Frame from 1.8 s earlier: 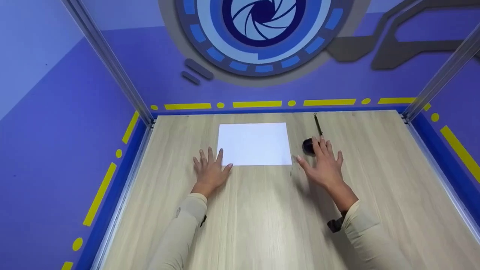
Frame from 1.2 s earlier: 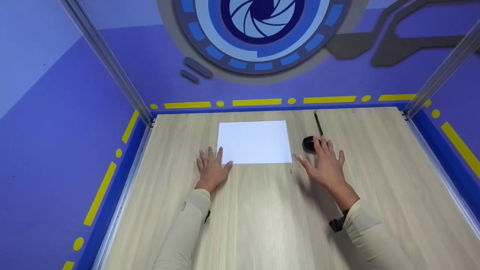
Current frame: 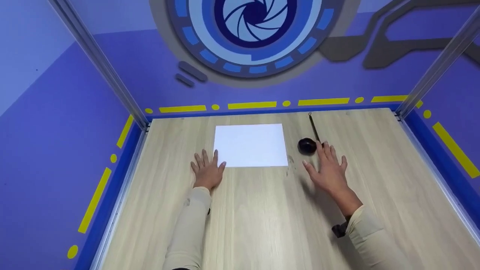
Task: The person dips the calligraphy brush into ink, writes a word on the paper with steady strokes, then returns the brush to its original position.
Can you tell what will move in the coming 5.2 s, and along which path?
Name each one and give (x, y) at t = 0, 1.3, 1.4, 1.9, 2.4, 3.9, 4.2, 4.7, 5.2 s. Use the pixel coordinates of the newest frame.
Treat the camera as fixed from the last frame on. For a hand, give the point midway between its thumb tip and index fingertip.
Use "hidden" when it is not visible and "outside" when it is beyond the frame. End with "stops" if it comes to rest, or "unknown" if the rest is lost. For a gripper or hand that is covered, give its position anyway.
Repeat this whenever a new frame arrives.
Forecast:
right hand: (314, 155) (328, 149) (329, 147) (331, 143) (330, 135) (319, 141) stops

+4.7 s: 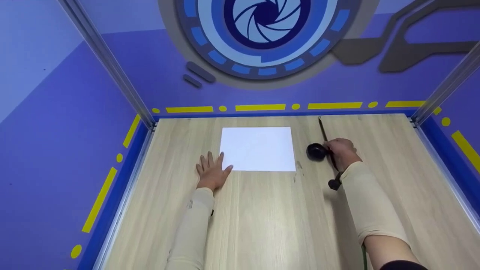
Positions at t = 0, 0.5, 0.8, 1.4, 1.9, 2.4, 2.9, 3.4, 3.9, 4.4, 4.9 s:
dark calligraphy brush: (326, 142) (327, 141) (327, 142) (327, 141) (329, 142) (329, 141) (330, 141) (333, 138) (342, 139) (346, 136) (352, 133)
right hand: (328, 149) (329, 150) (329, 150) (330, 150) (329, 150) (330, 148) (329, 148) (333, 144) (340, 143) (345, 140) (347, 140)

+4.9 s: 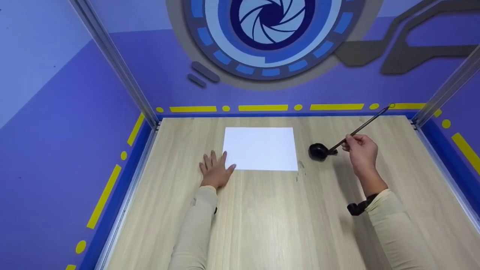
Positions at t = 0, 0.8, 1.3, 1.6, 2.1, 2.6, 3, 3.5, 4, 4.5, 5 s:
dark calligraphy brush: (354, 133) (355, 141) (352, 143) (351, 144) (349, 143) (341, 151) (345, 148) (356, 152) (342, 151) (348, 151) (353, 150)
right hand: (349, 140) (347, 145) (342, 148) (342, 150) (341, 148) (335, 154) (336, 151) (346, 154) (338, 153) (338, 153) (345, 152)

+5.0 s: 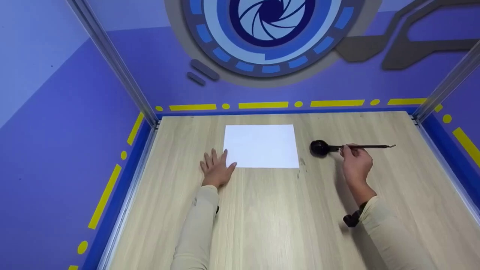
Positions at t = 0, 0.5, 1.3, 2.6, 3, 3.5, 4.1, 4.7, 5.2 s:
dark calligraphy brush: (355, 146) (358, 143) (362, 137) (364, 136) (369, 136) (364, 135) (366, 135) stops
right hand: (347, 149) (349, 146) (354, 141) (357, 139) stops

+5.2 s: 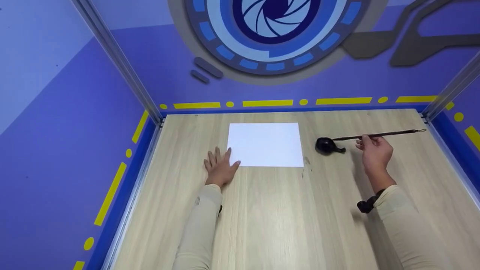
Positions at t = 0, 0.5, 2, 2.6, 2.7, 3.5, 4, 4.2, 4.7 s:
dark calligraphy brush: (374, 135) (374, 136) (375, 135) (377, 136) (380, 135) (360, 134) (340, 132) (334, 131) (316, 127)
right hand: (364, 139) (365, 139) (365, 138) (366, 139) (369, 138) (349, 137) (330, 136) (325, 135) (308, 131)

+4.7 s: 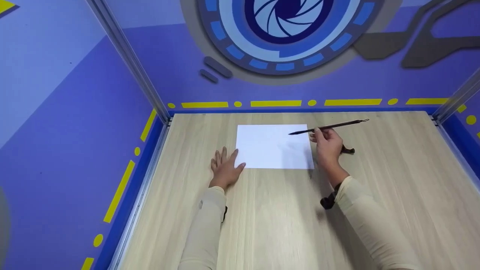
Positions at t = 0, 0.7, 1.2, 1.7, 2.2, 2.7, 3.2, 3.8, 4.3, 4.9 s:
dark calligraphy brush: (325, 127) (300, 125) (286, 126) (277, 126) (272, 126) (271, 125) stops
right hand: (317, 132) (293, 130) (280, 130) (272, 131) (268, 131) (267, 130) (265, 130) stops

